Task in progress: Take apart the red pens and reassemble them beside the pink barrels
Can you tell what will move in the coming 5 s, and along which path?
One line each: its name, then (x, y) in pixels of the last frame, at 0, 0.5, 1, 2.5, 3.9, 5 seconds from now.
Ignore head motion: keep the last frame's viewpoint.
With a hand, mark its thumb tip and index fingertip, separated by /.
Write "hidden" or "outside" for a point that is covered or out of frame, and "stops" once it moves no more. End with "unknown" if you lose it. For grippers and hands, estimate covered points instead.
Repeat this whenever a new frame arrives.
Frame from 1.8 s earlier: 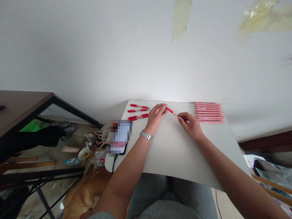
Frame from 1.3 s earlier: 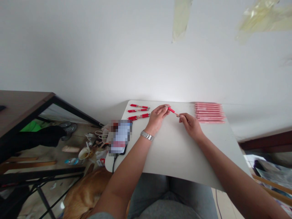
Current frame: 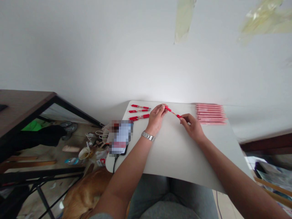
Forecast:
red gel pen: (176, 114) (176, 113) (177, 114) (175, 114) (175, 114) (186, 121)
right hand: (180, 119)/(180, 120) (183, 117)/(183, 118) (180, 118)/(182, 114) (179, 119)/(182, 115) (180, 119)/(180, 122) (191, 112)/(189, 113)

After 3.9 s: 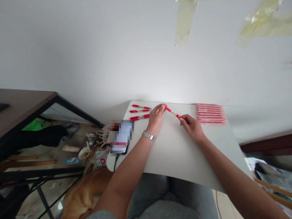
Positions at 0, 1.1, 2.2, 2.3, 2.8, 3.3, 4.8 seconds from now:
red gel pen: (176, 114) (186, 121) (187, 120) (187, 120) (187, 119) (186, 117) (203, 119)
left hand: (164, 105)/(165, 105) (169, 108)/(170, 108) (186, 127)/(180, 124) (186, 127)/(180, 124) (186, 127)/(180, 124) (185, 125)/(180, 121) (180, 122)/(181, 118)
right hand: (180, 119)/(180, 122) (192, 112)/(189, 113) (190, 112)/(191, 109) (190, 113)/(192, 109) (190, 112)/(192, 108) (190, 114)/(185, 113) (203, 120)/(199, 117)

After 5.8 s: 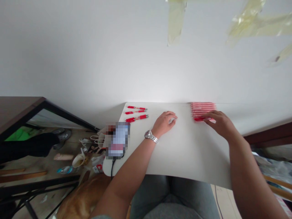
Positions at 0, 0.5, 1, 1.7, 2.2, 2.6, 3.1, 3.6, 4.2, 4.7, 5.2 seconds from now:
red gel pen: (137, 108) (137, 108) (137, 108) (137, 108) (137, 108) (137, 108) (138, 108) (155, 105) (169, 111) (173, 113) (176, 115)
left hand: (175, 121)/(178, 119) (174, 120)/(178, 119) (170, 118)/(176, 117) (167, 116)/(171, 116) (163, 113)/(167, 112) (140, 107)/(143, 106) (139, 110)/(140, 109) (157, 103)/(156, 101) (169, 109)/(166, 109) (167, 108)/(170, 107) (169, 110)/(171, 109)
right hand: (205, 119)/(202, 117) (205, 119)/(203, 117) (198, 118)/(197, 117) (177, 112)/(175, 115) (175, 112)/(174, 116) (176, 112)/(173, 116) (176, 112)/(173, 116) (176, 112)/(174, 116) (174, 114)/(173, 116) (175, 115)/(172, 115) (174, 116)/(172, 115)

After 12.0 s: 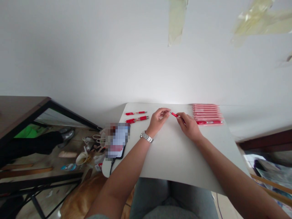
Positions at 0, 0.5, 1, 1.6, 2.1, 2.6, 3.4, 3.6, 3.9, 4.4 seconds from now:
red pen grip section: hidden hidden hidden hidden hidden hidden hidden (174, 114) (173, 114) (169, 111)
left hand: (170, 113)/(171, 111) (164, 109)/(163, 109) (161, 111)/(160, 110) (159, 110)/(161, 108) (161, 113)/(163, 112) (161, 113)/(162, 113) (164, 109)/(165, 108) (171, 114)/(172, 112) (175, 117)/(175, 116) (170, 113)/(170, 112)

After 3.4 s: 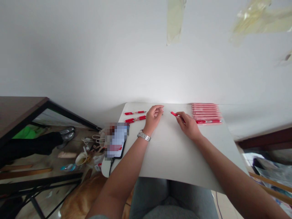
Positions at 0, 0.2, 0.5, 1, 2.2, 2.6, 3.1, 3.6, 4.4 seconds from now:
red pen grip section: hidden (174, 113) (172, 113) (168, 110) (157, 109) (157, 111) (158, 111) (158, 111) hidden
left hand: (163, 109)/(164, 107) (170, 113)/(171, 111) (174, 117)/(174, 115) (169, 112)/(169, 111) (156, 111)/(157, 110) (158, 112)/(158, 112) (159, 112)/(158, 111) (159, 110)/(160, 108) (172, 114)/(173, 114)

